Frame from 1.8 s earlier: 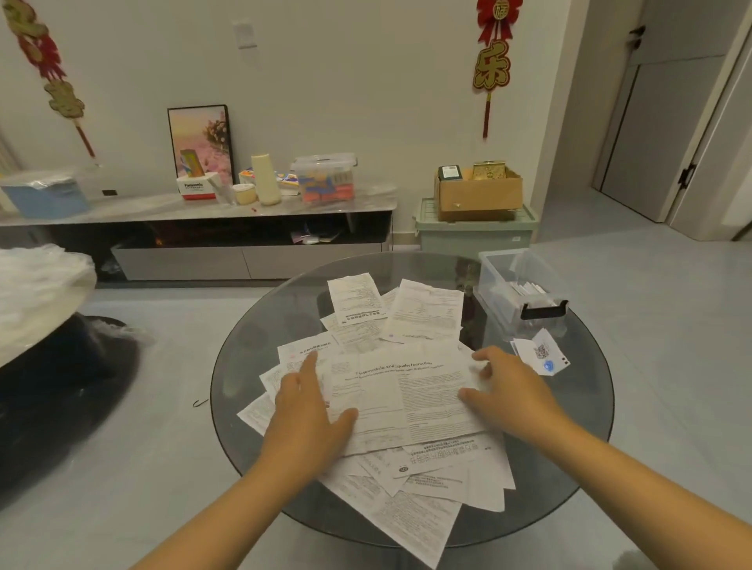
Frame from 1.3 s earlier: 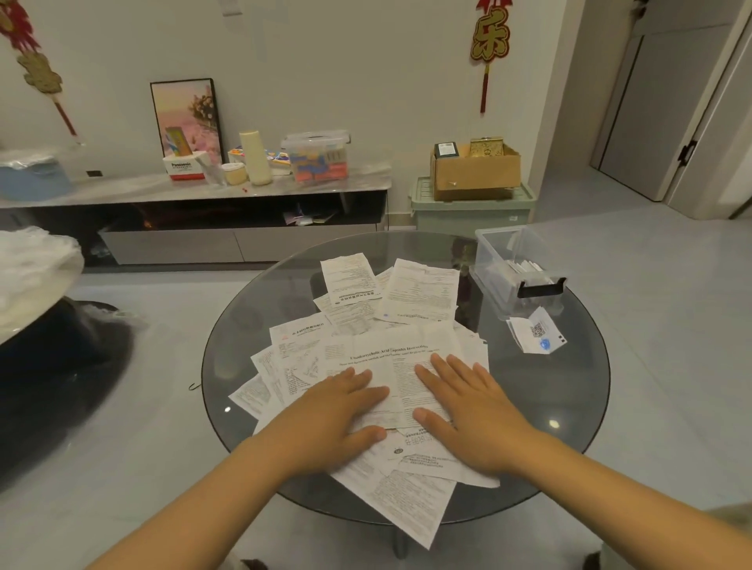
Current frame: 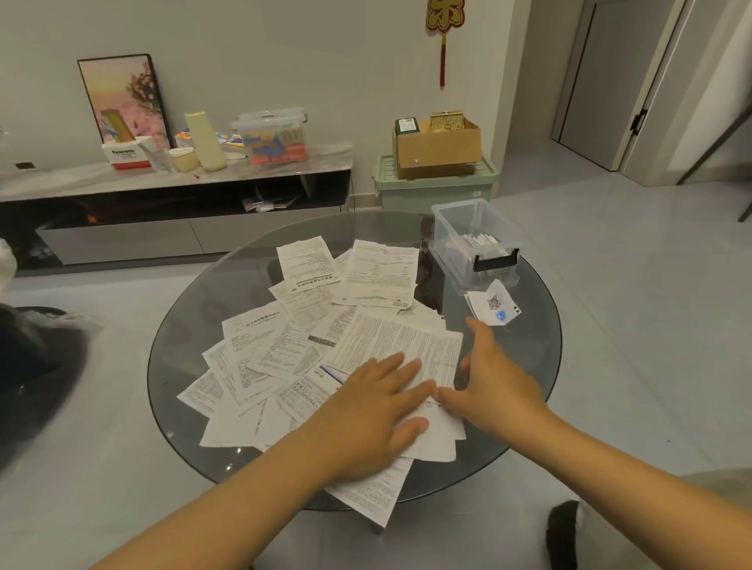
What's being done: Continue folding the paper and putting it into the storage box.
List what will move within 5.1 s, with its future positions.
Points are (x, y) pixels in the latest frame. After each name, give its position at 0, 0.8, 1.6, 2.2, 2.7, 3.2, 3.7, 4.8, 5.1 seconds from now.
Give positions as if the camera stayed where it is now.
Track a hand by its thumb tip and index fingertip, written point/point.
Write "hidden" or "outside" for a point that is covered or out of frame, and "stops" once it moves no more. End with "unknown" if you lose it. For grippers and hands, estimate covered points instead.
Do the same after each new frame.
large creased printed leaflet: (394, 356) (394, 357) (397, 357) (388, 355) (381, 372) (380, 370) (386, 373) (391, 377) (400, 372)
left hand: (424, 412)/(438, 369) (393, 389)/(392, 354) (418, 394)/(422, 390) (408, 375)/(411, 376) (353, 366)/(348, 368) (375, 388)/(376, 357) (379, 374)/(365, 393) (393, 383)/(383, 371) (398, 375)/(391, 372)
right hand: (428, 380)/(460, 313) (415, 391)/(419, 392) (427, 402)/(435, 396) (401, 381)/(405, 367) (390, 370)/(392, 319) (382, 379)/(371, 351) (391, 369)/(386, 372) (398, 373)/(395, 359) (405, 368)/(405, 364)

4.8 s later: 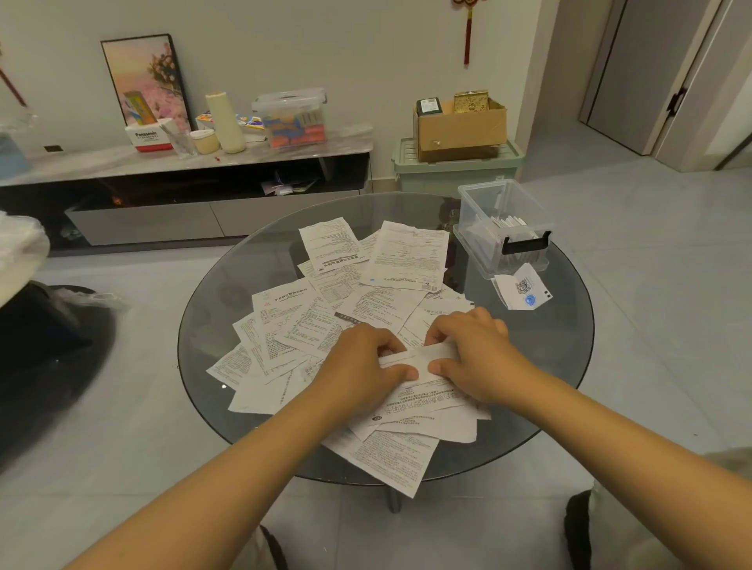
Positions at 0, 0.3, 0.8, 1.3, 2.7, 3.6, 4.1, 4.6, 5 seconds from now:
large creased printed leaflet: (417, 358) (427, 353) (416, 333) (443, 320) (527, 318) (519, 303) (517, 305) (531, 304) (531, 304)
small leaflet with blue stripe: (399, 370) (399, 370) (399, 370) (399, 370) hidden hidden hidden (427, 340) (407, 347)
left hand: (419, 364)/(409, 352) (425, 356)/(418, 353) (431, 326)/(427, 302) (436, 320)/(429, 297) (460, 305)/(461, 300) (441, 317)/(452, 317) (435, 318)/(444, 311) (433, 367)/(412, 325) (421, 349)/(416, 358)
right hand: (424, 354)/(421, 340) (432, 349)/(432, 345) (435, 323)/(428, 330) (451, 320)/(449, 313) (530, 322)/(531, 307) (525, 301)/(524, 296) (514, 283)/(516, 281) (444, 319)/(446, 311) (415, 353)/(403, 347)

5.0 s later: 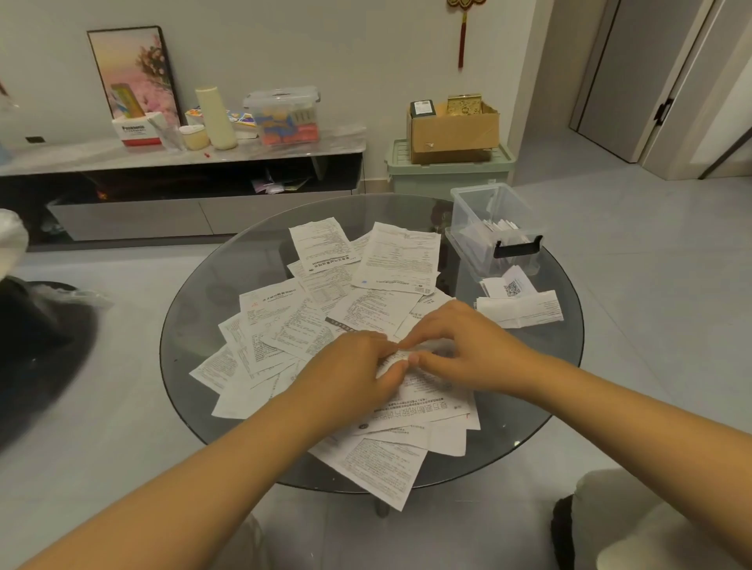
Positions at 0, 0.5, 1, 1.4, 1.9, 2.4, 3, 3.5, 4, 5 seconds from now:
small leaflet with blue stripe: (397, 353) (403, 364) (422, 373) (433, 361) (432, 382) (426, 361) (429, 359) (462, 333) (519, 344) (519, 334)
printed leaflet with round logo: (421, 396) (421, 396) (421, 396) (421, 396) (421, 396) (421, 396) (421, 396) (421, 396) (421, 396) (433, 427)
left hand: (411, 354)/(406, 363) (376, 381)/(408, 364) (410, 374)/(419, 332) (409, 375)/(403, 305) (456, 416)/(436, 369) (420, 372)/(418, 346) (419, 372)/(418, 342) (450, 345)/(444, 339) (485, 340)/(481, 321) (447, 406)/(442, 392)
right hand: (405, 358)/(393, 352) (441, 355)/(424, 357) (436, 378)/(447, 378) (447, 381)/(433, 323) (454, 381)/(430, 369) (432, 366)/(460, 370) (438, 362)/(433, 333) (476, 331)/(496, 339) (528, 342)/(538, 318) (456, 362)/(454, 353)

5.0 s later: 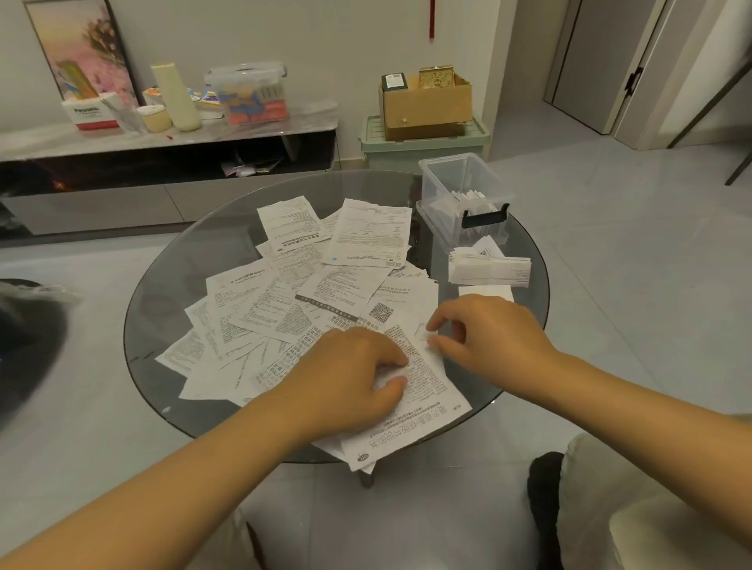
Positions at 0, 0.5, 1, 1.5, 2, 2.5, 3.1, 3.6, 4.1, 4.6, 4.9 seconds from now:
printed leaflet with round logo: (399, 394) (386, 376) (379, 369) (368, 338) (360, 348) (368, 339) (385, 332) (386, 341) (385, 335) stops
left hand: (413, 373)/(411, 361) (399, 404)/(403, 352) (398, 413)/(398, 380) (364, 356)/(355, 339) (348, 370)/(335, 314) (343, 339)/(345, 329) (381, 348)/(384, 289) (397, 359)/(388, 328) (379, 324)/(375, 334) (381, 342)/(370, 317) (382, 341)/(370, 317)
right hand: (423, 331)/(422, 323) (415, 414)/(387, 362) (412, 371)/(408, 374) (377, 356)/(384, 306) (398, 345)/(367, 322) (360, 377)/(359, 342) (391, 347)/(405, 357) (398, 338)/(383, 319) (388, 332)/(382, 324) (389, 328)/(374, 302) (393, 326)/(381, 308)

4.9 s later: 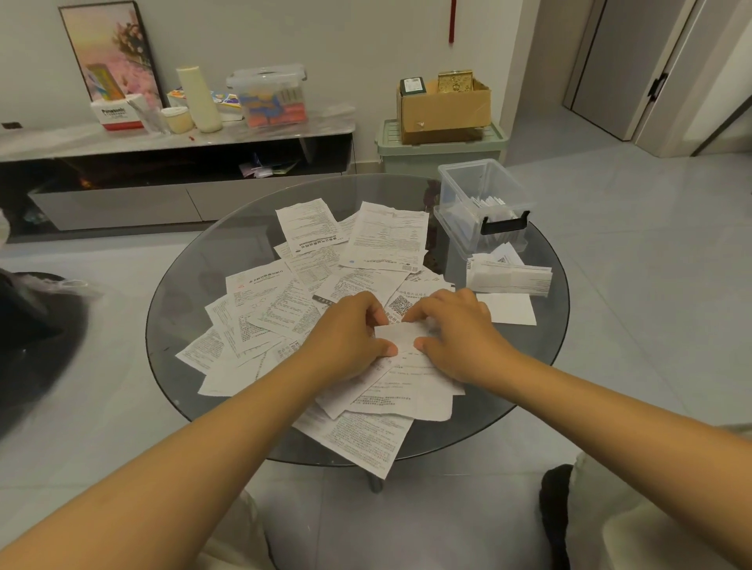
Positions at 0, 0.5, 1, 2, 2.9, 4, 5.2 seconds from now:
printed leaflet with round logo: (402, 338) (451, 312) (512, 303) stops
leaflet with table and QR code: (301, 335) (301, 335) (301, 335) (363, 341) (378, 338) (403, 349) (368, 351)
left hand: (400, 345)/(388, 321) (447, 320)/(429, 296) (457, 302)/(461, 299) (391, 366)/(377, 315) (373, 339)/(379, 337) (412, 380)/(410, 327) (381, 377)/(367, 319)
right hand: (411, 331)/(399, 312) (457, 305)/(463, 289) (504, 301)/(499, 296) (408, 321)/(403, 306) (433, 336)/(434, 339) (431, 350)/(410, 349) (367, 363)/(375, 302)

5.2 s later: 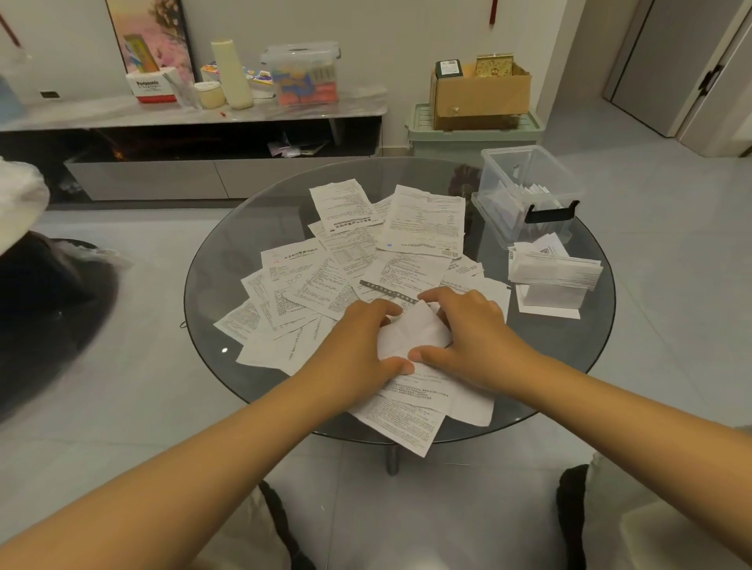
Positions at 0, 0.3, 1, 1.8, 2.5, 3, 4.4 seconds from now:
leaflet with table and QR code: (411, 333) (412, 335) (408, 345) (406, 343) (414, 330) (410, 331) (559, 304)
left hand: (417, 361)/(404, 302) (405, 364)/(399, 300) (404, 346)/(397, 317) (423, 357)/(394, 359) (413, 337)/(387, 333) (406, 340)/(393, 325) (455, 313)/(461, 314)
right hand: (404, 346)/(413, 285) (424, 334)/(416, 283) (407, 393)/(407, 343) (427, 331)/(430, 332) (420, 329)/(418, 294) (412, 340)/(406, 314) (563, 330)/(563, 326)

